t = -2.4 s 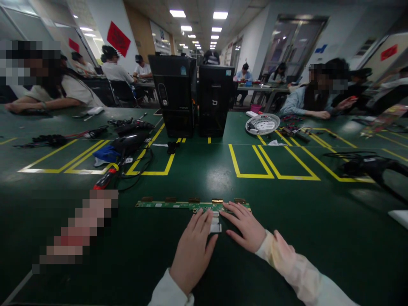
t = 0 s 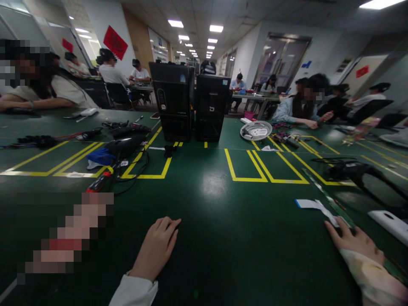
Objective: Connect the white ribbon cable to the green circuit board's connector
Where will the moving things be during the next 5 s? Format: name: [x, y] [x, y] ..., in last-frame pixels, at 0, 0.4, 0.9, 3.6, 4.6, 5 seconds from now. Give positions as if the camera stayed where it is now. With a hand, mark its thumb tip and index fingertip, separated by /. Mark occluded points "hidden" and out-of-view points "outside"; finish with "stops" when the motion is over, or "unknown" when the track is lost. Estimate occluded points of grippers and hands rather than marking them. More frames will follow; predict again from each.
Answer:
long green circuit board: [333, 204] [333, 202] [333, 202] [296, 195] [234, 190] [191, 201]
white ribbon cable: [317, 205] [317, 204] [323, 215] [181, 254] stops
right hand: [327, 221]/[338, 217] [331, 219]/[340, 218] [333, 220]/[339, 221] [325, 229]/[325, 217] [259, 216]/[257, 199] [225, 224]/[218, 209]

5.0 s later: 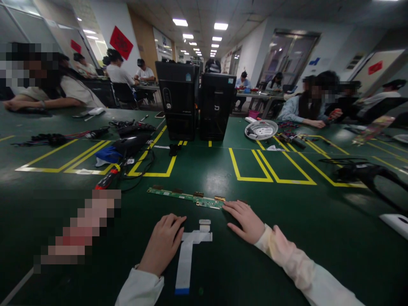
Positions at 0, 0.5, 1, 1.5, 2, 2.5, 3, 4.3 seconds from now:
long green circuit board: [196, 199] [196, 199] [197, 206] [195, 212] stops
white ribbon cable: [186, 251] [186, 251] [206, 236] [190, 240] [190, 242] [195, 238] [196, 237] [196, 235]
left hand: [181, 228]/[186, 217] [181, 228]/[187, 217] [199, 247]/[207, 230] [208, 258]/[217, 239] [215, 254]/[219, 234] [217, 255]/[221, 234] stops
right hand: [230, 224]/[223, 208] [228, 225]/[221, 210] [235, 247]/[225, 222] [238, 237]/[227, 222] [233, 233]/[224, 217] [232, 233]/[224, 217] [231, 234]/[223, 218] [232, 239]/[224, 219]

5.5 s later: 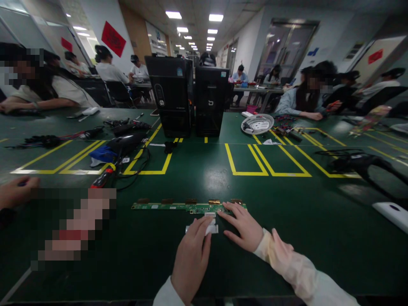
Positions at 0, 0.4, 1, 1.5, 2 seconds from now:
white ribbon cable: [210, 229] [194, 243] stops
left hand: [208, 232]/[214, 218] [214, 257]/[222, 259] [178, 234]/[183, 231] [166, 231]/[170, 227] [166, 231]/[170, 227]
right hand: [226, 232]/[218, 212] [226, 232]/[219, 212] [221, 237]/[211, 222] [222, 233]/[216, 223] [230, 229]/[214, 219]

